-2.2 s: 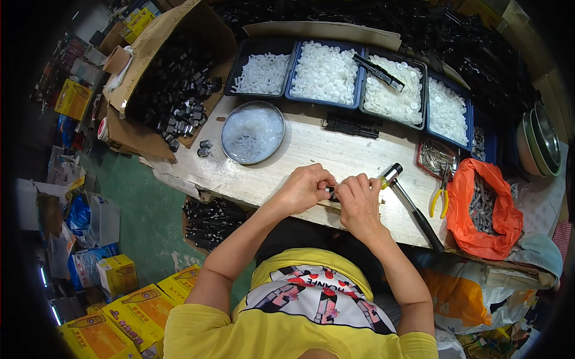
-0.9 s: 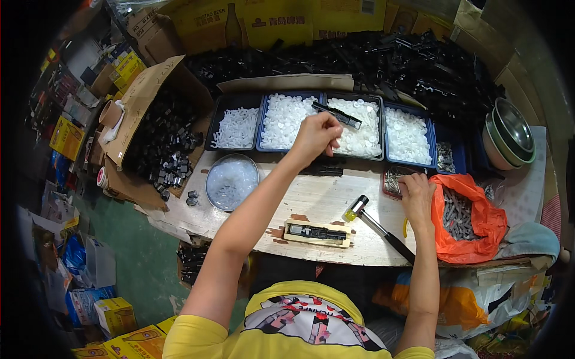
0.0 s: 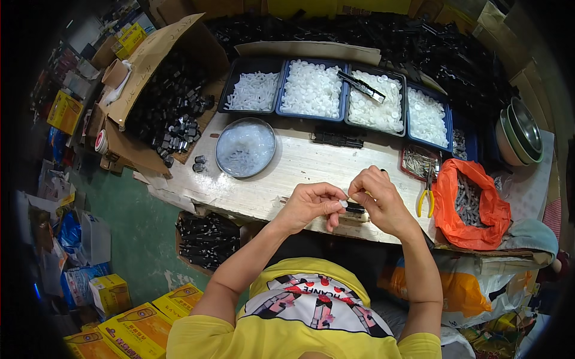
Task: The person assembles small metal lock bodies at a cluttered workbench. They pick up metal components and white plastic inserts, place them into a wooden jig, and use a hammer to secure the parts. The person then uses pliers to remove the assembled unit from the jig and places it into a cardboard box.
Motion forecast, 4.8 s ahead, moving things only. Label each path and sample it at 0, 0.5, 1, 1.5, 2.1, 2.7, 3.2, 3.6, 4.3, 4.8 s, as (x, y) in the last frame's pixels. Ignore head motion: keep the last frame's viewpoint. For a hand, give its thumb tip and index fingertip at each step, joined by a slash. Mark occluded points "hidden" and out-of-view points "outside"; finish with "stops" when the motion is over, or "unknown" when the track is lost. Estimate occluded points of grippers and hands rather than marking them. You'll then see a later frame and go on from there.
small white plastic gear: (343, 204) (338, 194) (324, 201) hidden hidden hidden hidden hidden hidden hidden
small white plastic gear: hidden hidden hidden hidden hidden hidden (368, 166) (347, 189) (341, 190) (337, 193)
thin metal pin: hidden hidden hidden hidden hidden hidden hidden (356, 186) (343, 188) (338, 193)
left hand: (338, 204)/(344, 198) (332, 196)/(334, 192) (325, 210)/(325, 192) (327, 213)/(331, 198) (395, 160)/(393, 152) (424, 125)/(425, 119) (362, 167)/(368, 160) (340, 188)/(344, 182) (334, 191)/(336, 186) (331, 193)/(331, 188)
right hand: (356, 197)/(356, 195) (347, 199)/(346, 195) (342, 208)/(342, 203) (342, 212)/(337, 207) (416, 173)/(417, 171) (415, 167)/(413, 165) (416, 165)/(415, 161) (363, 181)/(362, 181) (346, 184)/(344, 186) (341, 199)/(344, 196)

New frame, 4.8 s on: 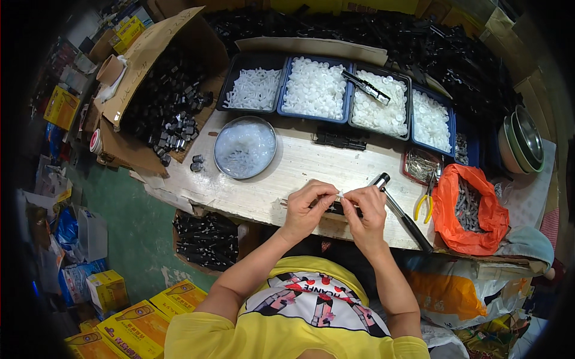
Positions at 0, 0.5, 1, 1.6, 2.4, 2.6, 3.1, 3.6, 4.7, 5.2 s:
grey plastic strip: hidden hidden hidden hidden hidden (472, 202) (463, 198) (428, 188) (328, 199) (362, 212)
small white plastic lever: hidden hidden hidden hidden (243, 76) (236, 79) (232, 152) (236, 146) (317, 196) hidden
left hand: (332, 197)/(333, 191) (330, 212)/(330, 208) (333, 212)/(334, 203) (334, 215)/(338, 205) (244, 79)/(244, 77) (236, 82)/(237, 77) (232, 155)/(228, 149) (234, 150)/(234, 143) (315, 187)/(319, 186) (331, 211)/(334, 194)
right hand: (343, 203)/(346, 200) (343, 212)/(344, 211) (377, 198)/(379, 196) (457, 208)/(463, 201) (478, 196)/(476, 191) (480, 201)/(478, 196) (470, 193)/(468, 190) (430, 195)/(430, 188) (339, 205)/(337, 194) (373, 213)/(374, 212)

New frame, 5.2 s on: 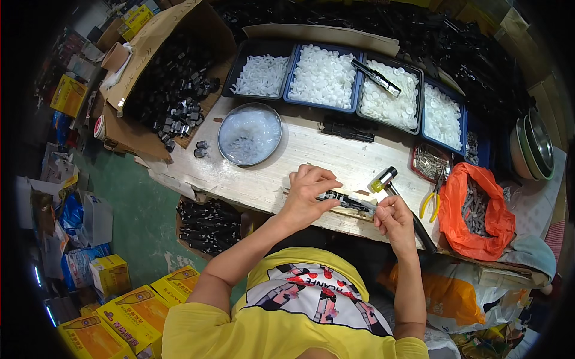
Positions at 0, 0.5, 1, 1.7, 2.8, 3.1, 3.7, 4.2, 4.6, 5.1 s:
mallet with yellow tip and black handle: (402, 205) (402, 205) (402, 205) (402, 205) (402, 205) (402, 205) (402, 205) (402, 205) (404, 205) (393, 229)
black housing cover: (376, 78) (376, 78) (376, 78) (374, 76) (418, 126) (367, 189) (346, 198) stops
left hand: (335, 204)/(338, 186) (338, 207)/(342, 190) (337, 206)/(338, 204) (337, 207)/(337, 207) (340, 200)/(339, 184) (342, 203)/(347, 183) (319, 205)/(332, 193) (316, 203)/(332, 193) (310, 203)/(337, 201) (316, 204)/(341, 203)
right hand: (377, 208)/(379, 207) (368, 208)/(371, 209) (366, 206)/(373, 207) (379, 91)/(381, 83) (413, 127)/(415, 123) (369, 191)/(365, 188) (398, 199)/(394, 200) (398, 203)/(399, 201) (397, 200)/(401, 190) (380, 226)/(384, 218)

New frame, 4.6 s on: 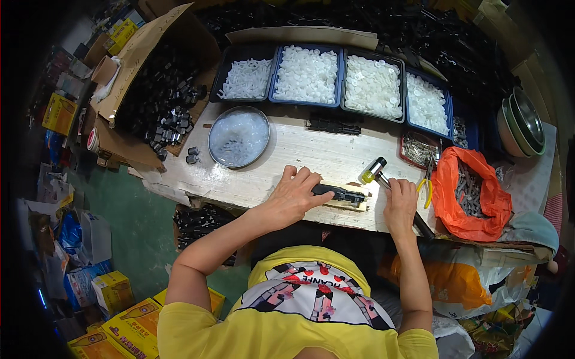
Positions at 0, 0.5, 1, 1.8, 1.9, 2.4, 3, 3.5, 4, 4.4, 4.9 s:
mallet with yellow tip and black handle: (396, 194) (386, 217) (382, 214) (356, 183) (352, 191) (396, 199) (392, 194) stops
yellow-handled pliers: (427, 180) (427, 180) (427, 180) (427, 180) (427, 180) (427, 180) (430, 181) (351, 202) (342, 205) (340, 206) (348, 224)
black open housing half: (340, 197) (340, 197) (340, 197) (340, 197) (340, 197) (340, 197) (319, 173) (310, 194) (306, 195) (309, 196) (304, 238)
black housing cover: (339, 193) (339, 193) (339, 193) (339, 193) (339, 193) (339, 193) (319, 171) (313, 191) (309, 192) (312, 194) (310, 235)
left hand: (303, 199)/(330, 195) (309, 200)/(334, 196) (309, 196)/(333, 188) (309, 201)/(297, 172) (306, 203)/(294, 173) (332, 207)/(342, 181) (324, 168)/(328, 147) (314, 190)/(320, 177) (317, 197)/(319, 184) (317, 199)/(319, 185) (315, 214)/(325, 218)
right hand: (390, 189)/(392, 180) (374, 216)/(377, 207) (371, 209)/(378, 210) (338, 180)/(346, 183) (334, 182)/(343, 185) (385, 187)/(387, 179) (425, 187)/(431, 190) (347, 215)/(355, 208) (340, 216)/(347, 207) (339, 218)/(346, 208) (351, 230)/(352, 220)

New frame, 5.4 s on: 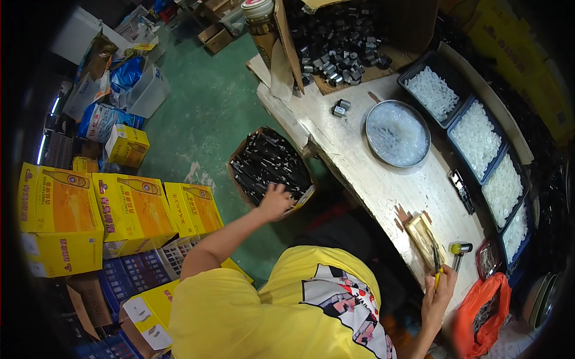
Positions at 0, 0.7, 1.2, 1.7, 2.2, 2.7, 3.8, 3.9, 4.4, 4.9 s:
yellow-handled pliers: (438, 267) (478, 280) (484, 286) stops
black housing cover: (461, 191) (461, 191) (461, 191) (457, 214) (461, 219) stops
black open housing half: (468, 188) (468, 188) (468, 188) (468, 188) (465, 187) (468, 200) (434, 245) (435, 246) (436, 246) (439, 250)
small shiny metal cap: (338, 111) (338, 111) (338, 111) (338, 111) (332, 115) (329, 113) hidden hidden (416, 227) (413, 224)
left hand: (289, 208)/(292, 205) (255, 205)/(257, 203) (266, 144)/(267, 137) (333, 119)/(338, 105) (332, 121)/(333, 111) (326, 116)/(328, 105) (418, 228)/(420, 222) (416, 224)/(417, 219) (417, 223)/(415, 220) (470, 166)/(470, 157)
right hand: (428, 276)/(437, 274) (469, 279)/(473, 281) (471, 251)/(477, 246) (462, 221)/(461, 212) (457, 201)/(457, 191) (458, 209)/(458, 202) (432, 249)/(436, 246) (431, 248)/(435, 246) (431, 247)/(433, 245) (478, 260)/(480, 259)

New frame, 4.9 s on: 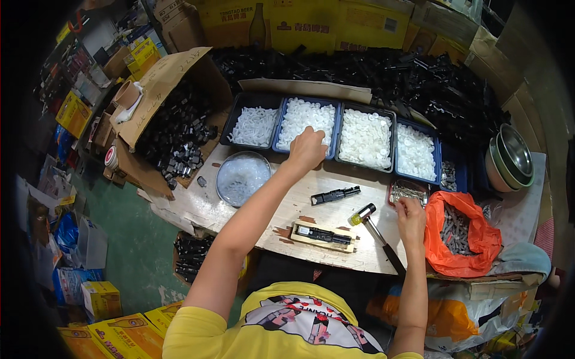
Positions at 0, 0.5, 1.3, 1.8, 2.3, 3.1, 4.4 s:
small white plastic gear: hidden hidden (314, 177) (326, 222) (323, 223) (318, 225) hidden
thin metal pin: hidden hidden hidden (339, 222) (326, 221) (321, 227) hidden
left hand: (324, 149)/(319, 143) (314, 133)/(312, 134) (312, 180)/(316, 172) (325, 223)/(329, 210) (322, 229)/(327, 214) (314, 229)/(317, 219) (348, 150)/(347, 148)
right hand: (399, 205)/(400, 203) (402, 199)/(403, 195) (403, 198)/(400, 196) (349, 223)/(345, 219) (339, 228)/(328, 224) (325, 229)/(327, 227) (402, 199)/(400, 194)

